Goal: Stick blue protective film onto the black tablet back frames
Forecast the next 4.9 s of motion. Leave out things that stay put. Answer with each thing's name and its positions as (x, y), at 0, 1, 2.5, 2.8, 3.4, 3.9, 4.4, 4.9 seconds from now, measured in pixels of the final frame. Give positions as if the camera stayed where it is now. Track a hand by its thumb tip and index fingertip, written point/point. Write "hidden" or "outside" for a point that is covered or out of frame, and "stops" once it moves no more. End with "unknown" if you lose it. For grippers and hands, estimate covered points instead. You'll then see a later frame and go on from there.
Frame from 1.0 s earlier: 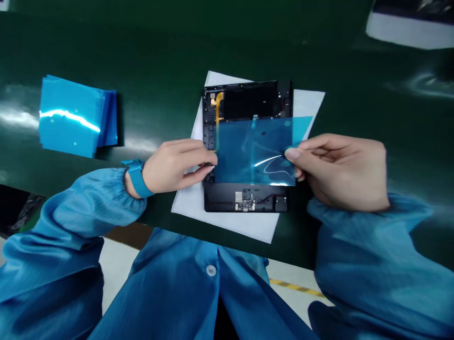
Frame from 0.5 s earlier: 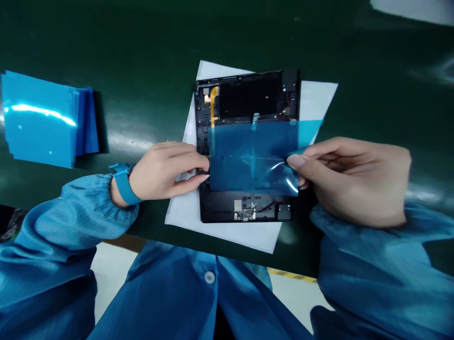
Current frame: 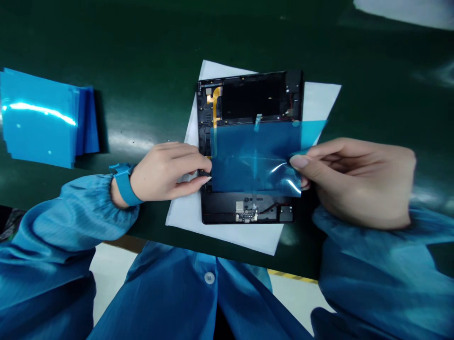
black tablet back frame with white sheet: (250, 148) (250, 148) (250, 148) (250, 148) (250, 148) (250, 148) (250, 148) (243, 169)
blue protective film: (258, 158) (256, 157) (248, 157) (257, 160) (246, 156) (246, 156) (246, 156) (244, 165)
left hand: (210, 176)/(208, 173) (201, 171)/(201, 175) (211, 175)/(217, 155) (244, 162)/(272, 152) (203, 112)/(220, 103) (205, 115)/(221, 102) (229, 88)/(237, 65) (226, 81)/(225, 86)
right hand: (285, 160)/(293, 157) (284, 159)/(291, 158) (319, 138)/(306, 155) (366, 132)/(325, 155) (220, 172)/(216, 138) (226, 187)/(232, 154) (254, 177)/(268, 138) (299, 182)/(312, 157)

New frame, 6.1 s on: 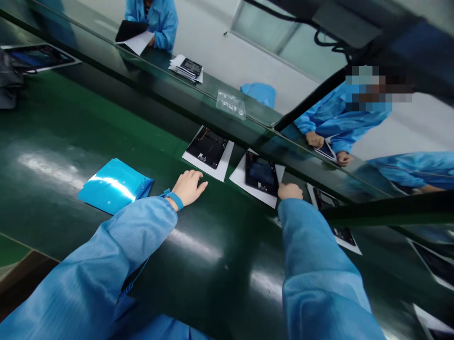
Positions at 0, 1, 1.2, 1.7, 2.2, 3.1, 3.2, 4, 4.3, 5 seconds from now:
black tablet back frame with white sheet: (207, 147) (209, 164) (226, 211) (228, 240) stops
blue protective film: hidden hidden hidden (128, 182) (212, 247) (210, 186) (207, 189) (221, 273) (220, 268) (233, 237)
left hand: (205, 182)/(203, 178) (214, 203)/(205, 205) (154, 191)/(144, 184) (142, 189)/(126, 187) (211, 247)/(200, 249) (205, 192)/(178, 182) (204, 192)/(180, 184) (219, 293)/(217, 300) (222, 279)/(234, 272) (221, 225)/(219, 212)
right hand: (275, 172)/(279, 172) (226, 174)/(222, 182) (247, 232)/(239, 233) (251, 265)/(253, 253) (205, 284)/(214, 248) (192, 327)/(195, 332) outside (231, 302)/(225, 281) (230, 295)/(227, 280) (247, 243)/(249, 243)

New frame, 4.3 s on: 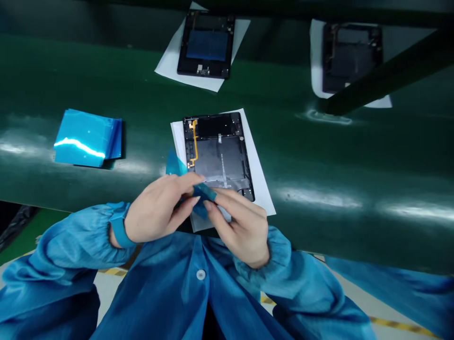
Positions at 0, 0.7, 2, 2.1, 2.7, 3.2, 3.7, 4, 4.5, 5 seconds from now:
blue protective film: (190, 186) (223, 155) (227, 162) stops
left hand: (193, 195)/(204, 185) (198, 144)/(193, 130) (193, 162)/(193, 168) stops
right hand: (208, 206)/(197, 194) (241, 155)/(243, 154) (240, 160)/(245, 156) stops

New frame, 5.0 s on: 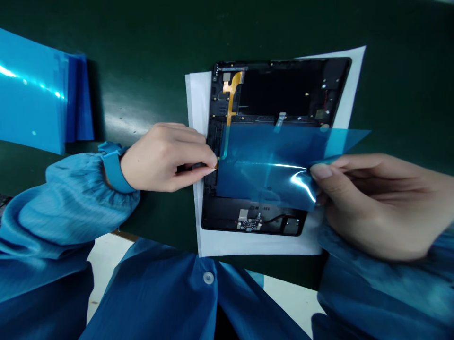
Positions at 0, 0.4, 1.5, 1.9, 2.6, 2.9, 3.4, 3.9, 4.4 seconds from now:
left hand: (215, 165)/(211, 170) (215, 165)/(211, 169) (212, 163)/(212, 170) (210, 162)/(211, 171) (220, 177)/(228, 158) (252, 172)/(293, 162) (192, 76)/(216, 60) (246, 55)/(248, 41) (243, 54)/(239, 56)
right hand: (305, 167)/(315, 163) (305, 167)/(316, 162) (301, 168)/(312, 162) (300, 170)/(311, 160) (356, 148)/(358, 149) (364, 143)/(356, 152) (224, 176)/(221, 136) (231, 196)/(236, 157) (260, 206)/(266, 168)

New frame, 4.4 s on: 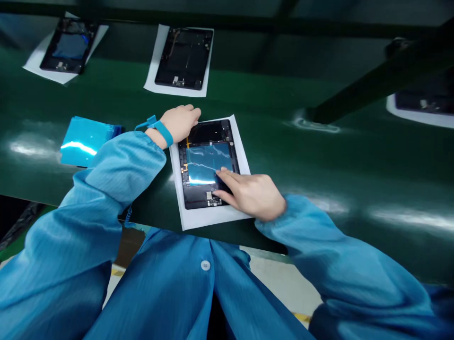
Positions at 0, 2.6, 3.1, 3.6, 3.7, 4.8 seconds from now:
black tablet back frame with white sheet: (184, 59) hidden hidden (208, 169) (208, 173) (212, 158)
blue protective film: hidden hidden hidden (92, 142) (91, 143) (189, 182)
left hand: (195, 121)/(195, 121) (167, 133)/(169, 129) (155, 160)/(152, 161) (114, 152)/(106, 153) (109, 150)/(103, 153) (196, 199)/(181, 205)

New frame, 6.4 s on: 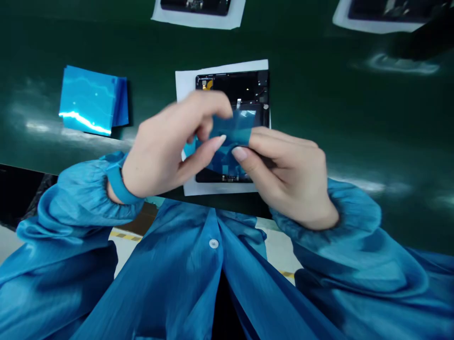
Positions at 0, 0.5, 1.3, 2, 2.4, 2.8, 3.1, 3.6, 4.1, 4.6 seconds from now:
blue protective film: (223, 140) (221, 145) (234, 134) (238, 142) (237, 143) (237, 143) (238, 146) (235, 145) (232, 145) (231, 145)
left hand: (225, 134)/(224, 122) (206, 133)/(195, 129) (195, 155)/(195, 158) (197, 176)/(193, 166) stops
right hand: (234, 155)/(215, 151) (252, 140)/(251, 136) (247, 133)/(261, 132) (251, 136)/(266, 141) (251, 136)/(266, 143) (251, 138)/(264, 142) (252, 144)/(261, 141) (252, 144)/(258, 140) (251, 142)/(256, 139) (250, 139)/(256, 139)

